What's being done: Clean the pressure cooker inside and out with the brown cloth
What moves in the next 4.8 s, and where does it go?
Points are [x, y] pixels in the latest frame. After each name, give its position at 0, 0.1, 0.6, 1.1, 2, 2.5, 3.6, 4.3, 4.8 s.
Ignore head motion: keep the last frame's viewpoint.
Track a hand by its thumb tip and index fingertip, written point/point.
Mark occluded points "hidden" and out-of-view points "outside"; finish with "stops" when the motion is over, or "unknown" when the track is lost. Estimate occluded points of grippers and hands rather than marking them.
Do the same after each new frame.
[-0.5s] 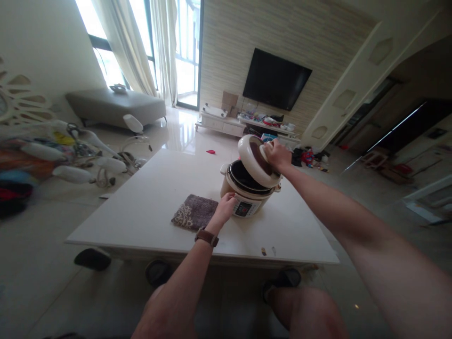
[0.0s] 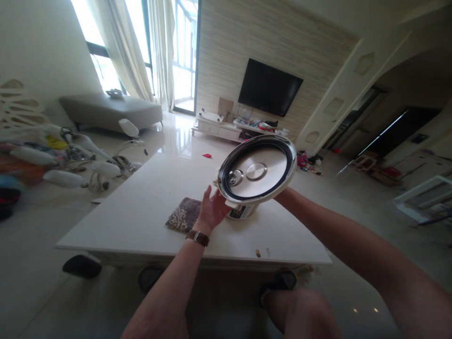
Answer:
brown patterned cloth: [184, 216] [184, 216] [184, 216] [184, 216] hidden hidden [283, 211] [272, 214] [263, 205]
pressure cooker lid: [249, 172] [248, 174] [227, 171] [203, 168] [201, 171] [208, 175] [256, 222] [251, 226] [247, 226]
beige pressure cooker body: [242, 209] [242, 209] [242, 209] [239, 189] [247, 175] stops
left hand: [213, 184]/[225, 185] [213, 185]/[223, 185] [199, 188]/[205, 179] [183, 188]/[187, 180] [181, 189]/[185, 183] [191, 189]/[191, 182] [243, 218]/[240, 207] [235, 214]/[232, 213] [228, 204]/[225, 209]

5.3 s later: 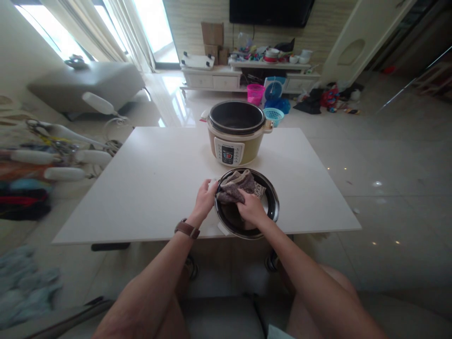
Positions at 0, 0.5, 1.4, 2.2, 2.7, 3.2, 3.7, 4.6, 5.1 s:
brown patterned cloth: [237, 186] [273, 173] [248, 185] [235, 204] [257, 181] [236, 200] [266, 189] [258, 185] [261, 178]
right hand: [239, 202]/[233, 190] [278, 178]/[275, 175] [254, 187]/[250, 185] [245, 216]/[233, 213] [256, 188]/[252, 183] [243, 219]/[223, 215] [278, 189]/[275, 186] [251, 202]/[246, 192] [272, 179]/[268, 176]

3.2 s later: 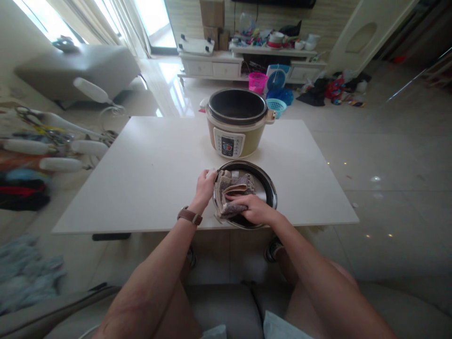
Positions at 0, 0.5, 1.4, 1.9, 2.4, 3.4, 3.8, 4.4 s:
brown patterned cloth: [235, 192] [266, 182] [258, 177] [262, 171] [302, 160] [254, 201] [286, 165] [246, 196]
left hand: [216, 172]/[216, 176] [216, 173]/[215, 176] [223, 178]/[220, 175] [222, 176]/[220, 174] [223, 177]/[220, 174] [221, 176]/[220, 173] [214, 175]/[212, 170] [214, 174]/[211, 170]
right hand: [242, 211]/[223, 207] [279, 182]/[275, 179] [251, 194]/[246, 184] [273, 171]/[269, 169] [296, 164]/[297, 159] [255, 199]/[253, 195] [284, 172]/[283, 169] [245, 200]/[242, 200]

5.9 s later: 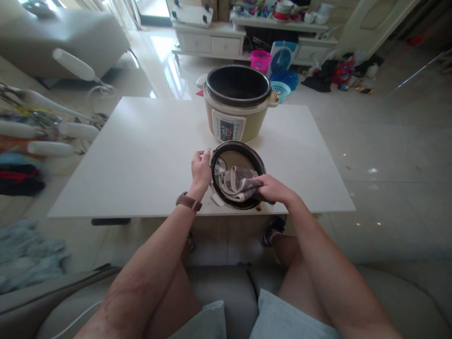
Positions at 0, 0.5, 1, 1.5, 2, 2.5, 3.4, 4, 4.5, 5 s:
brown patterned cloth: [241, 183] [241, 164] [238, 184] [263, 164] [237, 168] [273, 153] [253, 175] [287, 151] [250, 168] [262, 161]
right hand: [257, 193]/[248, 192] [247, 183]/[235, 172] [249, 199]/[230, 202] [265, 167]/[260, 162] [241, 189]/[229, 177] [279, 157]/[275, 152] [256, 170]/[254, 168] [280, 156]/[279, 156] [245, 181]/[243, 179] [267, 160]/[270, 158]

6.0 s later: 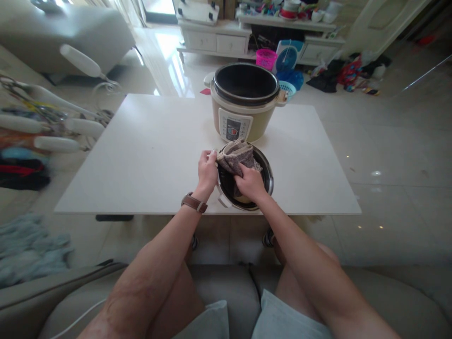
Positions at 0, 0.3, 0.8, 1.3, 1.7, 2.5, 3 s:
brown patterned cloth: [238, 160] [236, 180] [284, 157] [300, 155] [295, 156] [289, 154] [259, 159]
pressure cooker lid: [244, 176] [243, 176] [240, 177] [237, 176] [239, 178] [240, 179] [239, 184]
left hand: [214, 151]/[216, 157] [210, 152]/[213, 157] [207, 153]/[209, 158] [201, 157]/[202, 164] [204, 177]/[206, 173] [207, 175]/[215, 167] [221, 163]/[226, 175]
right hand: [237, 175]/[233, 170] [247, 196]/[236, 196] [297, 162]/[296, 155] [309, 160]/[309, 150] [304, 160]/[302, 151] [296, 159]/[299, 154] [270, 160]/[269, 154]

